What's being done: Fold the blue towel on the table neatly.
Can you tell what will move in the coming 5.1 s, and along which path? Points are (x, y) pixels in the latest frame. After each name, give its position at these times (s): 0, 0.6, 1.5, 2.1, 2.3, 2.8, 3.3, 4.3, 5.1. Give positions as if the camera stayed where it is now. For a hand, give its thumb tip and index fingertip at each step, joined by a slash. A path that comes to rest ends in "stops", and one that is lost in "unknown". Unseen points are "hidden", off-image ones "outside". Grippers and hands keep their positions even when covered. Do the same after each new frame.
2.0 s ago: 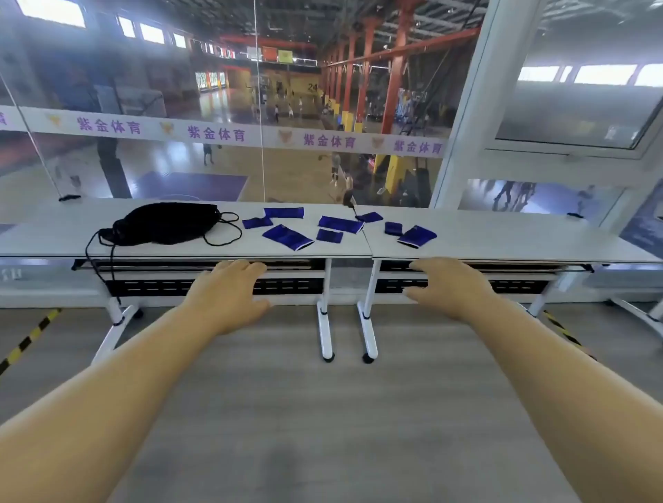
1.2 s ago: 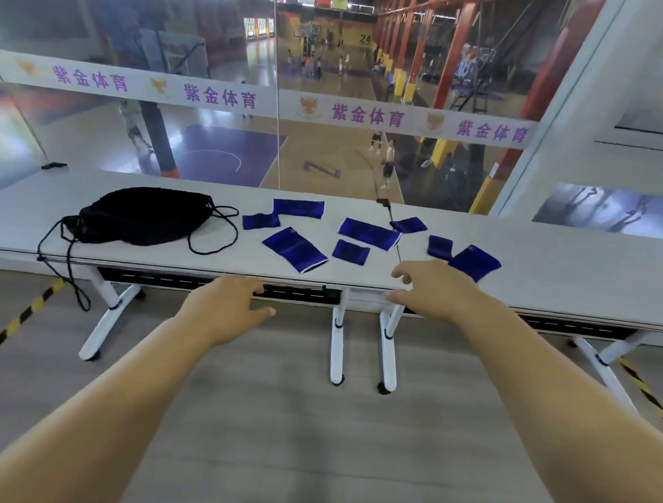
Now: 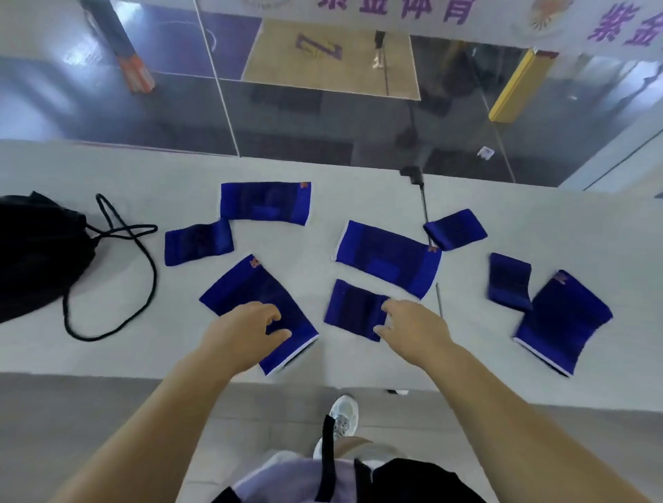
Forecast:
small blue wristband: (356, 309) (355, 309) (465, 285) (556, 287) (552, 280) (564, 285) (575, 294) (503, 313) (494, 298)
small blue wristband: (510, 281) (510, 281) (510, 281) (510, 281) (510, 281) (510, 281) (515, 281) (498, 305) (493, 295)
small blue wristband: (456, 229) (456, 229) (456, 229) (456, 229) (457, 230) (472, 249) (474, 242) stops
left hand: (289, 326)/(279, 312) (269, 288)/(262, 280) (369, 260)/(364, 256) (465, 250)/(461, 234) (457, 235)/(450, 222) (470, 243)/(463, 234) (508, 284)/(493, 265) (465, 295)/(471, 313) (475, 299)/(473, 290)
right hand: (377, 322)/(383, 310) (359, 304)/(363, 292) (472, 283)/(472, 278) (565, 288)/(565, 285) (561, 284)/(561, 281) (572, 290)/(572, 288) (581, 300)/(582, 295) (512, 319)/(515, 312) (497, 309)/(497, 303)

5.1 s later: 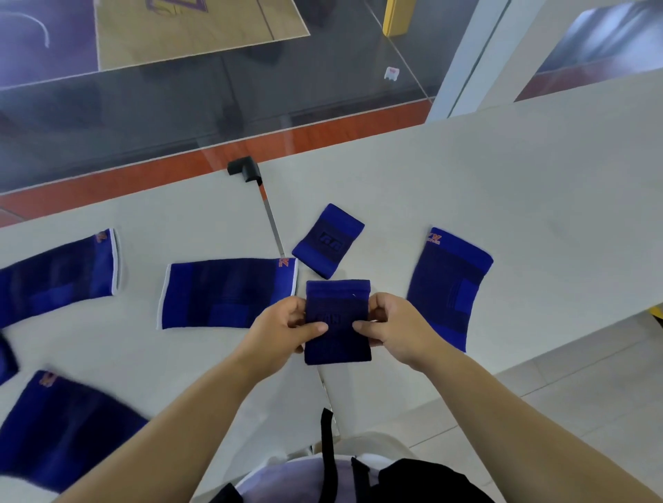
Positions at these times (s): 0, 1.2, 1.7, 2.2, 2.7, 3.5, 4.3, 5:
small blue wristband: (338, 324) (193, 267) (215, 223) (222, 225) (212, 210) (218, 207) stops
small blue wristband: (338, 317) (185, 271) (211, 228) (220, 230) (211, 215) (221, 216) stops
small blue wristband: (5, 358) (5, 358) (5, 358) (5, 358) (5, 358) outside outside (175, 311)
left hand: (323, 326)/(322, 312) (165, 274)/(156, 254) (132, 246)/(133, 238) (129, 262)/(131, 257) (112, 300)/(113, 297) outside outside (138, 301)/(143, 292)
right hand: (356, 323)/(356, 315) (199, 255)/(182, 252) (206, 211)/(204, 202) (235, 247)/(215, 233) (194, 216)/(197, 203) (75, 357)/(91, 326) (80, 382)/(102, 347) (285, 286)/(299, 273)

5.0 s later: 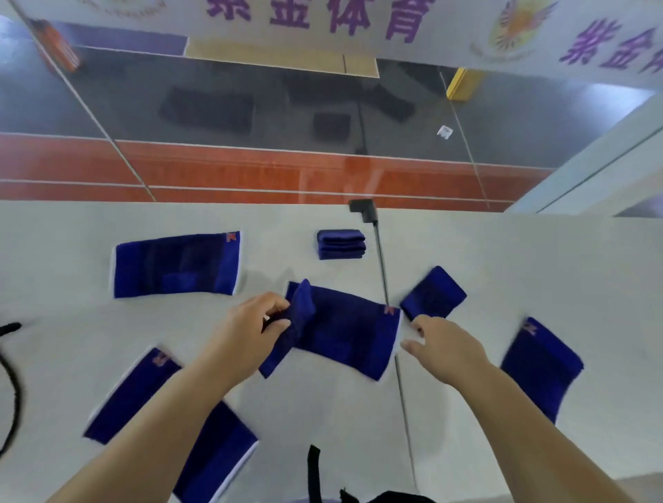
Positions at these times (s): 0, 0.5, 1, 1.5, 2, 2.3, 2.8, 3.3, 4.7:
small blue wristband: (434, 297) (438, 306) (463, 349) (456, 356) (394, 358) (397, 359) (408, 350) (408, 343) (417, 305)
small blue wristband: (288, 328) (363, 327) (404, 344) (394, 354) (388, 355) (391, 357) (400, 353) (409, 350) (417, 312)
left hand: (286, 318)/(294, 311) (360, 320)/(366, 316) (400, 336)/(402, 331) (381, 346)/(381, 342) (381, 344)/(382, 349) (387, 351)/(387, 352) (397, 338)/(398, 348) (406, 358)/(406, 327) (362, 344)/(364, 322)
right hand: (403, 338)/(412, 328) (438, 313)/(442, 295) (470, 362)/(485, 321) (480, 350)/(474, 342) (413, 356)/(410, 348) (410, 355)/(412, 344) (428, 340)/(435, 325) (430, 355)/(424, 334) (431, 329)/(421, 317)

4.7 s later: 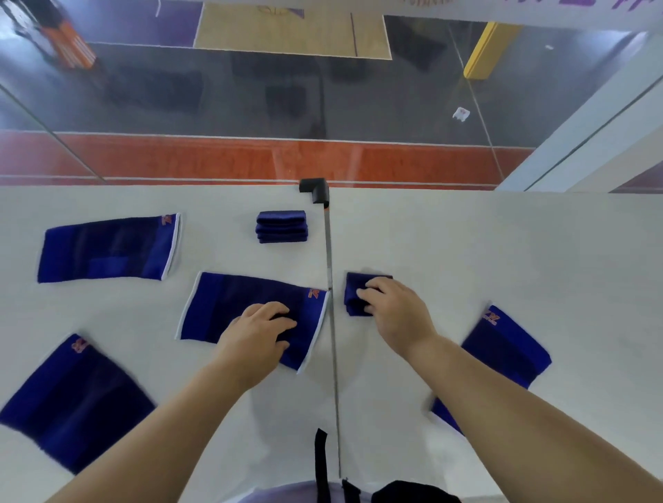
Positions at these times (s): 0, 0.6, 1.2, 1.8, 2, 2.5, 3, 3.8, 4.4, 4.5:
small blue wristband: (367, 292) (348, 232) (353, 228) stops
small blue wristband: (366, 300) (347, 239) (354, 240) stops
large blue white-trimmed sleeve: (254, 315) (245, 315) (257, 340) (264, 358) (255, 363) stops
large blue white-trimmed sleeve: (76, 402) (76, 402) (76, 402) (76, 402) (81, 422) (100, 404) (93, 345) (98, 405) (132, 406) (159, 399)
left hand: (291, 333)/(299, 310) (268, 338)/(273, 322) (248, 357)/(249, 335) (161, 414)/(170, 390) (111, 432)/(115, 402) (75, 471)/(87, 422) (52, 396)/(68, 376) (49, 419)/(50, 405) (92, 392)/(85, 389) (116, 385)/(118, 368)
right hand: (375, 318)/(365, 304) (350, 242)/(344, 225) (287, 353)/(290, 335) (275, 369)/(267, 324) (221, 381)/(228, 343) (132, 436)/(156, 400) (137, 346)/(136, 346) (113, 386)/(151, 355) (152, 381)/(141, 347) (185, 377)/(188, 337)

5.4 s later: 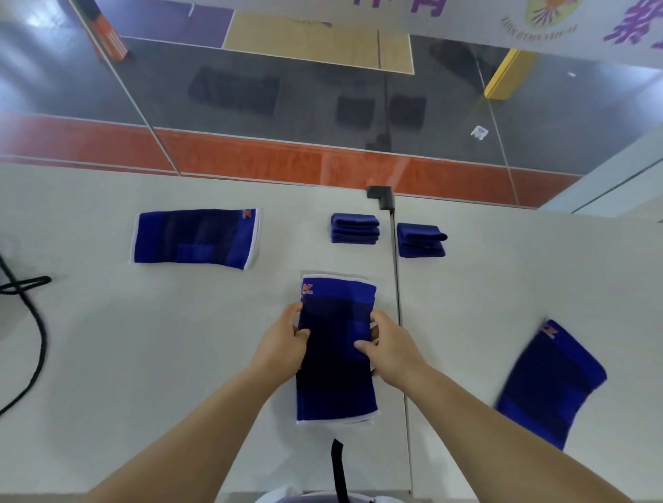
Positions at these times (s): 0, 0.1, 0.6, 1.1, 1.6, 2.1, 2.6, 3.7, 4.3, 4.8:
large blue white-trimmed sleeve: (337, 353) (336, 353) (336, 361) (335, 349) (339, 350) (345, 377) (346, 341) (363, 288) stops
large blue white-trimmed sleeve: (337, 347) (336, 348) (336, 357) (335, 346) (340, 345) (343, 370) (345, 335) (364, 281) stops
blue white-trimmed sleeve: (196, 238) (196, 238) (196, 238) (196, 238) (196, 238) (196, 238) (196, 238) (196, 238) (217, 312) (246, 370)
left hand: (304, 327)/(308, 304) (303, 328)/(305, 307) (313, 352)/(303, 342) (297, 329)/(296, 325) (313, 340)/(318, 329) (305, 356)/(302, 335) (290, 345)/(284, 334) (193, 301)/(193, 281) (209, 323)/(222, 312) (231, 381)/(250, 341)
right hand: (356, 340)/(359, 325) (354, 345)/(361, 332) (351, 352)/(362, 346) (364, 335)/(378, 314) (355, 346)/(354, 332) (360, 347)/(371, 321) (345, 347)/(335, 320) (297, 322)/(299, 304) (283, 351)/(291, 336) (291, 372)/(298, 356)

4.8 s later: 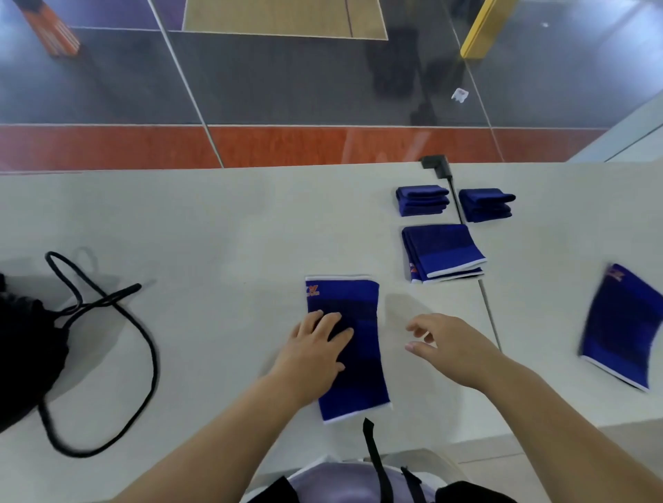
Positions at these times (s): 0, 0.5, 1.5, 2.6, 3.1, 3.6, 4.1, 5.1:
blue white-trimmed sleeve: (347, 347) (357, 357) (350, 355) (350, 355) (350, 355) (354, 358) (352, 362) (375, 350)
blue white-trimmed sleeve: (623, 326) (623, 326) (597, 328) (403, 349) (354, 347) (354, 355) (352, 358) (373, 343)
left hand: (343, 359)/(349, 320) (394, 311)/(391, 305) (527, 344)/(509, 335) (371, 346)/(377, 328) (326, 353)/(326, 309) (331, 360)/(325, 326) (325, 342)/(315, 339) (356, 353)/(357, 309)
right hand: (405, 341)/(402, 327) (471, 337)/(467, 321) (610, 347)/(613, 313) (429, 348)/(414, 309) (378, 364)/(366, 316) (380, 357)/(376, 338) (379, 354)/(389, 331) (389, 357)/(390, 306)

